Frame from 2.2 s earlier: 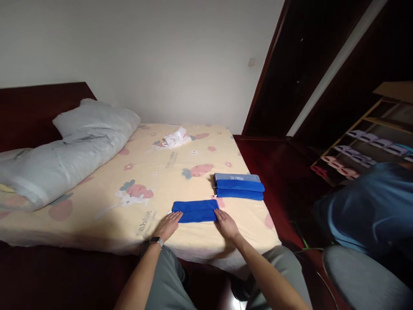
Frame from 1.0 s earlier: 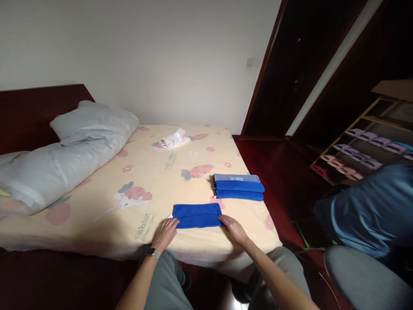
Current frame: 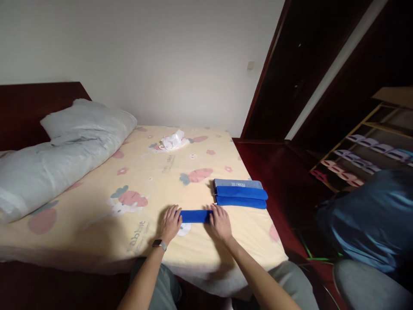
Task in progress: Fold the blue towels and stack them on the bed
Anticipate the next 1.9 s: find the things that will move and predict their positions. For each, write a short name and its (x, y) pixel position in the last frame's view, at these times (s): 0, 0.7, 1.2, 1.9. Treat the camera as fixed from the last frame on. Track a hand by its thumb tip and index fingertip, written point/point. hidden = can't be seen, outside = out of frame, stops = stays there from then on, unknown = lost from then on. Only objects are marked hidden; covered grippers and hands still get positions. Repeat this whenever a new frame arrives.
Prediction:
blue towel: (195, 216) (196, 215) (229, 196) (236, 183)
left hand: (181, 216)/(183, 207) (178, 221)/(186, 209) (205, 196)/(214, 190) (211, 191)/(215, 178)
right hand: (211, 215)/(209, 206) (212, 220)/(208, 209) (252, 198)/(242, 191) (255, 191)/(252, 178)

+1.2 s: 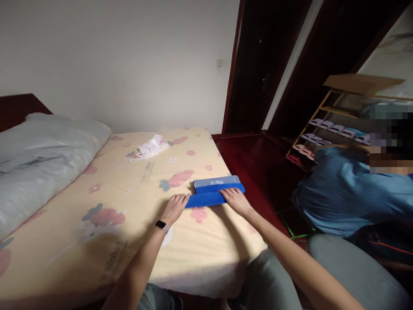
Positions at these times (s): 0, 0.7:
blue towel: (206, 200) (214, 184)
left hand: (182, 204)/(191, 196) (190, 196)/(193, 183)
right hand: (227, 198)/(219, 192) (233, 189)/(229, 176)

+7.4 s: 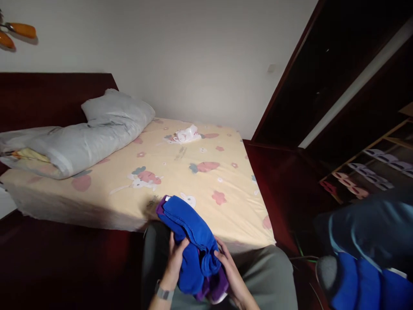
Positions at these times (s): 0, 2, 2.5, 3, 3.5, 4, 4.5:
blue towel: (192, 244) (197, 252) (213, 266) (227, 256) (230, 188) (221, 197) (221, 197)
purple towel: (216, 284) (150, 185) (150, 185) (150, 185) (150, 185) (150, 185) (151, 181)
left hand: (187, 236)/(183, 225) (222, 272)/(224, 275) (199, 249)/(206, 249) (179, 231)/(187, 220) (175, 168)/(177, 160) (167, 204)/(166, 200) (161, 194)/(161, 196)
right hand: (218, 252)/(213, 237) (220, 273)/(217, 263) (227, 268)/(219, 267) unknown

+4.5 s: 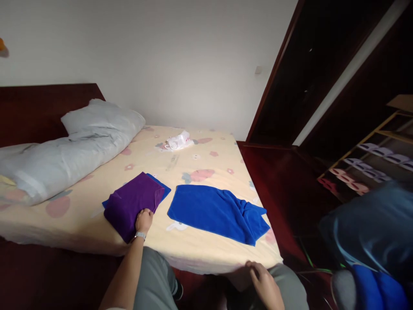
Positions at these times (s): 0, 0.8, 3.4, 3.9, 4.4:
blue towel: (218, 212) (218, 212) (218, 212) (212, 212) (213, 230)
purple towel: (133, 204) (113, 167) (136, 171) stops
left hand: (151, 213)/(152, 215) (112, 153)/(111, 153) (165, 216)/(166, 216) (168, 218)/(172, 220) (138, 219)/(139, 219)
right hand: (251, 269)/(247, 266) (250, 271)/(245, 269) (260, 253)/(257, 251) (257, 222)/(264, 228) (309, 241)/(317, 249)

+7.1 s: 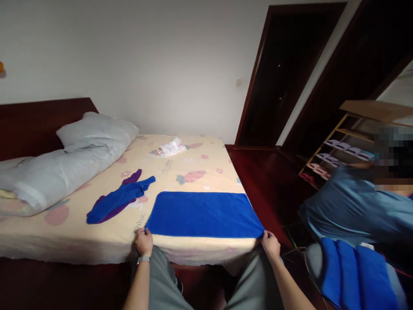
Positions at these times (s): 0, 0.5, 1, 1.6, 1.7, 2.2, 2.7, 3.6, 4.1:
blue towel: (203, 214) (200, 215) (197, 217) (191, 213) (189, 213) (177, 220) (177, 219) (195, 206) (207, 216)
left hand: (147, 229)/(144, 229) (205, 238)/(207, 235) (263, 230)/(263, 224) (202, 218)/(199, 215) (185, 220)/(185, 221) (147, 228)/(148, 232) (149, 231)/(149, 239) (154, 201)/(148, 199) (189, 185)/(184, 184)
right hand: (265, 231)/(263, 232) (259, 226)/(258, 229) (247, 198)/(249, 199) (212, 183)/(214, 186) (195, 181)/(199, 184) (163, 194)/(162, 193) (161, 197)/(161, 196) (229, 182)/(232, 180) (228, 185)/(230, 187)

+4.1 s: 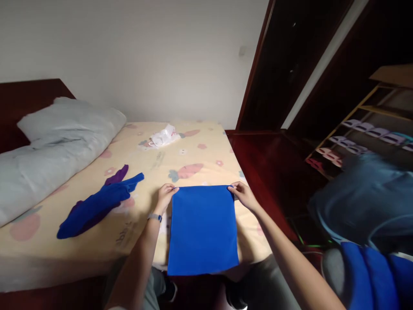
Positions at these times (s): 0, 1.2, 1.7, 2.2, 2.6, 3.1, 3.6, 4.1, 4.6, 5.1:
blue towel: (203, 227) (203, 210) (203, 210) (205, 216) stops
left hand: (179, 188)/(173, 187) (174, 236)/(175, 233) (176, 234)/(176, 237) (171, 249)/(171, 250) (168, 253)/(170, 251) (201, 258)/(205, 244) (190, 255)/(193, 246) (193, 254)/(198, 245) (187, 254)/(190, 246) (181, 250)/(187, 243)
right hand: (229, 189)/(232, 190) (233, 236)/(231, 231) (235, 235)/(234, 242) (240, 245)/(238, 247) (241, 248)/(240, 248) (207, 261)/(203, 245) (213, 254)/(213, 244) (211, 255)/(206, 241) (219, 258)/(214, 244) (231, 248)/(224, 239)

